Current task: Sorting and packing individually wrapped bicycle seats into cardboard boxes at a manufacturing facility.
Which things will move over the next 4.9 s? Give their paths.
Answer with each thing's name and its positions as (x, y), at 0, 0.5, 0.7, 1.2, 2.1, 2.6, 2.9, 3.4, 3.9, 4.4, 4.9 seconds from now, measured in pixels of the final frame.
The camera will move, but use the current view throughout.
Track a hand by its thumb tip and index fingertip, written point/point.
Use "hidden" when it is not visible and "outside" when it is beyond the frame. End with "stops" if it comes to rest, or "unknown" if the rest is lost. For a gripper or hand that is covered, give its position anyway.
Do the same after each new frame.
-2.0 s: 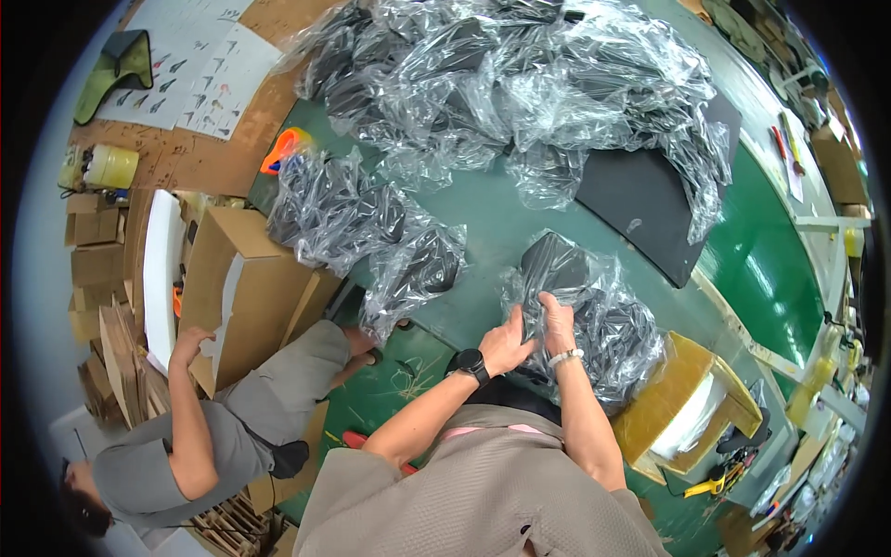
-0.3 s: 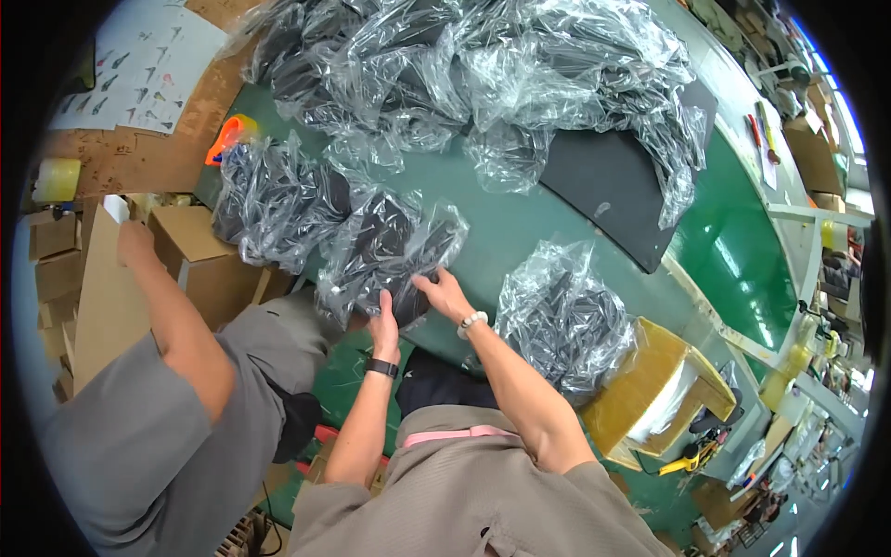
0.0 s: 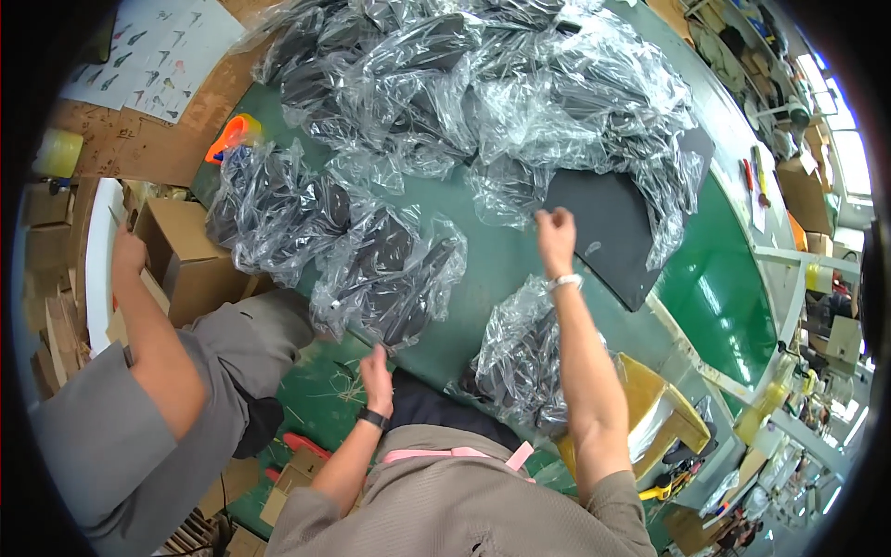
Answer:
black bicycle seat in clear plastic bag: (508, 188) (516, 205) (557, 235) (533, 233) stops
black bicycle seat in clear plastic bag: hidden (415, 113) (425, 113) (496, 260) (543, 254) (517, 283) stops
black bicycle seat in clear plastic bag: hidden hidden hidden hidden (361, 110) (370, 103) (610, 239) (613, 318) (665, 354) (581, 406) (539, 364)
black bicycle seat in clear plastic bag: hidden hidden hidden hidden hidden hidden (586, 104) (587, 84) (541, 340) (569, 343) (555, 344)
left hand: (383, 350)/(387, 356) (432, 145)/(439, 154) (429, 133)/(434, 140) (468, 315)/(458, 303) (382, 155)/(352, 134) (394, 147)/(375, 139) (548, 286)/(554, 244) (565, 105)/(549, 101) (538, 361)/(556, 355) (558, 384)/(579, 383) (504, 364)/(493, 328)
right hand: (531, 214)/(544, 212) (537, 224)/(536, 226) (555, 288)/(557, 285) (511, 302)/(513, 290) (548, 247)/(562, 247) (530, 253)/(562, 245) (575, 257)/(582, 247) (596, 344)/(603, 329) (650, 366)/(632, 333) (579, 414)/(577, 379) (546, 382)/(550, 359)

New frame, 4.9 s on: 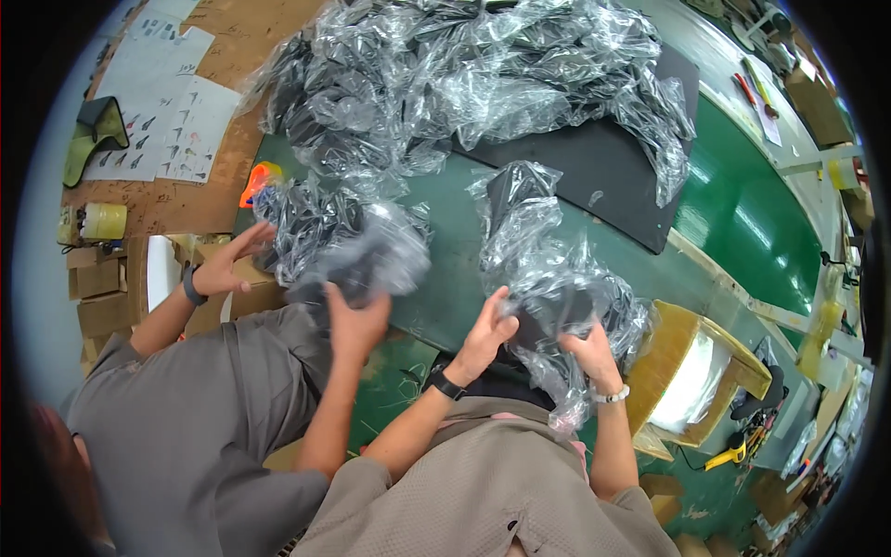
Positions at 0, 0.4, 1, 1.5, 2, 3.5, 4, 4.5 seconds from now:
black bicycle seat in clear plastic bag: (518, 199) (518, 199) (518, 199) (518, 199) (518, 199) (470, 243) (434, 271) (399, 242)
black bicycle seat in clear plastic bag: (551, 315) (457, 340) (427, 312) (435, 323) (393, 275) (381, 249) hidden hidden
left hand: (516, 319)/(507, 290) (437, 353)/(441, 340) (393, 344)/(402, 340) (422, 347)/(427, 342) (380, 303)/(384, 299) (463, 256)/(445, 248) (450, 298)/(428, 264) (426, 270)/(400, 237)
right hand: (567, 334)/(570, 312) (462, 340)/(472, 312) (456, 314)/(477, 294) (464, 310)/(465, 308) (429, 289)/(438, 278) (478, 243)/(498, 242) (452, 277)/(466, 275) (483, 292)/(490, 288)

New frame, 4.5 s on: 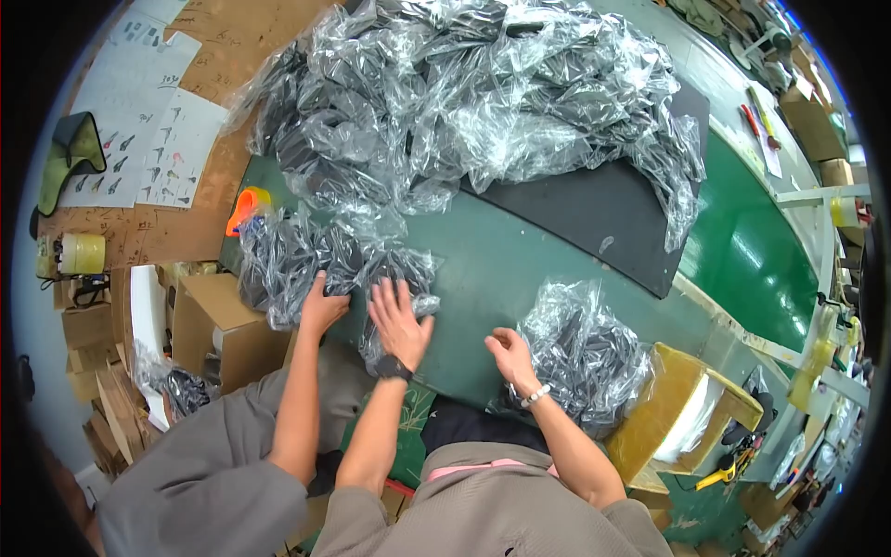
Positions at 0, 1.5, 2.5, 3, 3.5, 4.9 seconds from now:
black bicycle seat in clear plastic bag: (398, 285) (297, 275) (297, 275) hidden hidden hidden
black bicycle seat in clear plastic bag: hidden (402, 303) (400, 296) (354, 260) (298, 260) (298, 260)
black bicycle seat in clear plastic bag: hidden (487, 318) (451, 354) (451, 354) hidden hidden
black bicycle seat in clear plastic bag: hidden (579, 233) (473, 309) (478, 309) (446, 325) (334, 262)
left hand: (428, 316)/(401, 283) (458, 364)/(458, 363) (419, 307)/(401, 274) (395, 277)/(369, 245) (448, 329)/(425, 320) (338, 279)/(368, 277)
right hand: (486, 339)/(493, 332) (607, 280)/(610, 272) (499, 308)/(509, 305) (503, 309)/(511, 306) (457, 324)/(473, 308) (519, 317)/(521, 318)

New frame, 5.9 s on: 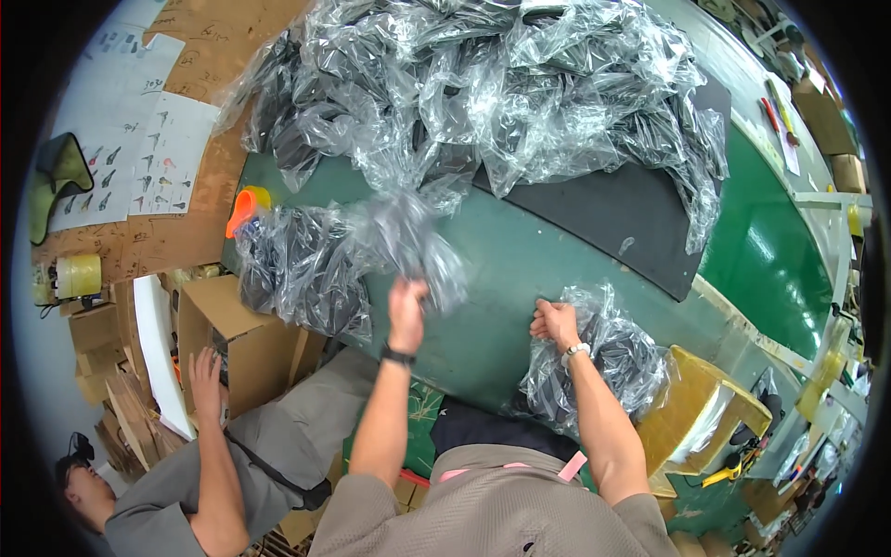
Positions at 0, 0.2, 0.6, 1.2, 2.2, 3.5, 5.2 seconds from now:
black bicycle seat in clear plastic bag: (411, 246) (464, 312) (389, 292) stops
black bicycle seat in clear plastic bag: hidden (439, 176) (443, 150) (456, 170) (468, 311) (435, 289) (435, 289)
black bicycle seat in clear plastic bag: hidden hidden hidden hidden hidden (481, 315) (562, 290)
left hand: (417, 285)/(417, 276) (435, 340)/(431, 327) (437, 182)/(416, 159) (454, 210)/(429, 196) (439, 317)/(407, 302) (449, 361)/(427, 306) (522, 340)/(494, 309)
right hand: (540, 299)/(536, 315) (536, 300)/(533, 315) (537, 300)/(533, 315) (536, 298)/(533, 312) (541, 297)/(537, 309) (472, 301)/(460, 294) (572, 353)/(571, 354)

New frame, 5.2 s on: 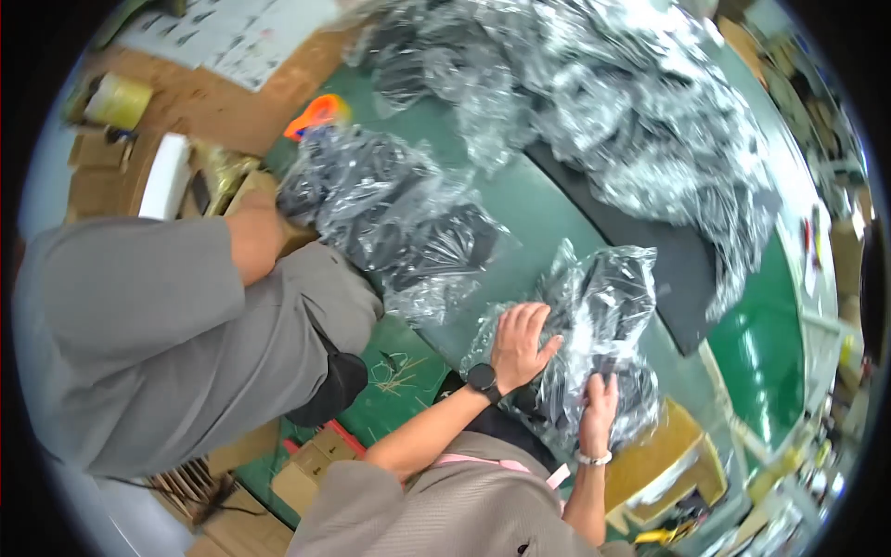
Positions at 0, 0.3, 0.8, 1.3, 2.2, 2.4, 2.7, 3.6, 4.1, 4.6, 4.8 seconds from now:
black bicycle seat in clear plastic bag: (607, 309) (561, 331) (573, 308) (559, 308) (566, 328) (564, 327) (534, 294) (488, 279) stops
bunch of bagged black bicycle seats: (606, 397) (606, 397) (606, 397) (602, 387) (607, 402) (600, 396) (579, 370) (608, 342) stops
black bicycle seat in clear plastic bag: hidden hidden hidden hidden hidden hidden hidden (637, 158) (628, 217) (659, 296) (669, 317)
left hand: (561, 340)/(548, 302) (551, 352)/(542, 345) (557, 319)/(536, 301) (541, 322)/(525, 297) (553, 350)/(538, 322) (545, 348)/(532, 319) (505, 313)/(495, 293) (630, 168)/(623, 133) (624, 221)/(614, 209) (631, 349)/(646, 340) (650, 340)/(661, 328)
right hand: (601, 367)/(598, 367) (513, 415)/(521, 416) (588, 318)/(600, 317) (612, 368)/(635, 367) (618, 408)/(628, 413) (609, 403)/(621, 406) (579, 376)/(593, 381) (637, 365)/(657, 368) stops

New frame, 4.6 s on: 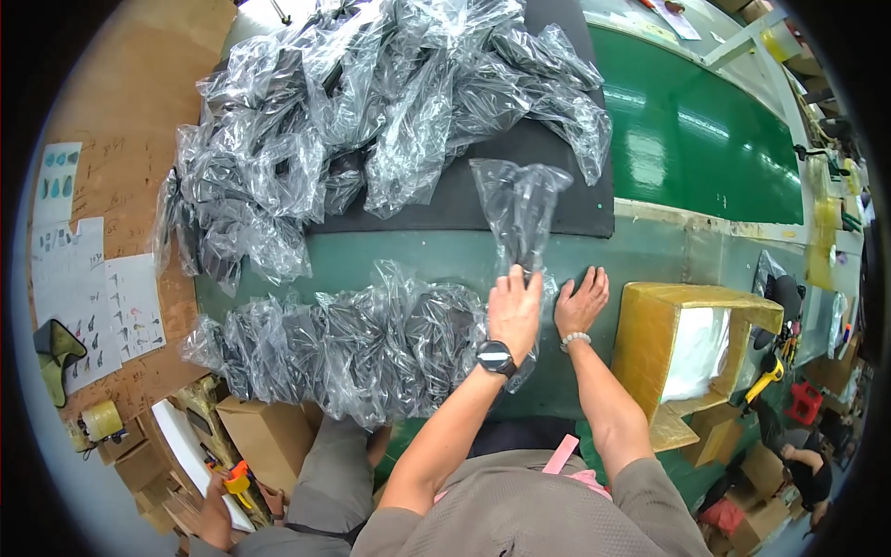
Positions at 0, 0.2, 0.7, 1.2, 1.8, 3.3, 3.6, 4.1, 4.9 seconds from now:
black bicycle seat in clear plastic bag: (519, 219) (547, 226) (547, 226) hidden hidden hidden hidden hidden hidden
black bicycle seat in clear plastic bag: hidden hidden (480, 103) (550, 211) (552, 220) (423, 348) (456, 346) (500, 343) (468, 335)
black bicycle seat in clear plastic bag: hidden hidden hidden hidden hidden (366, 272) (506, 296) (588, 351) (537, 334)
left hand: (524, 296)/(531, 275) (532, 274)/(532, 253) (450, 141)/(435, 110) (560, 260)/(522, 251) (555, 235)/(515, 233) (364, 304)/(362, 286) (473, 330)/(459, 298) (520, 383)/(522, 358) (506, 381)/(501, 358)
right hand: (573, 283)/(595, 268) (573, 284)/(596, 270) (569, 286)/(592, 271) (567, 285)/(591, 270) (564, 285)/(589, 270) (531, 265)/(541, 251) (532, 304)/(527, 297) (600, 356)/(599, 344) (536, 354)/(538, 345)

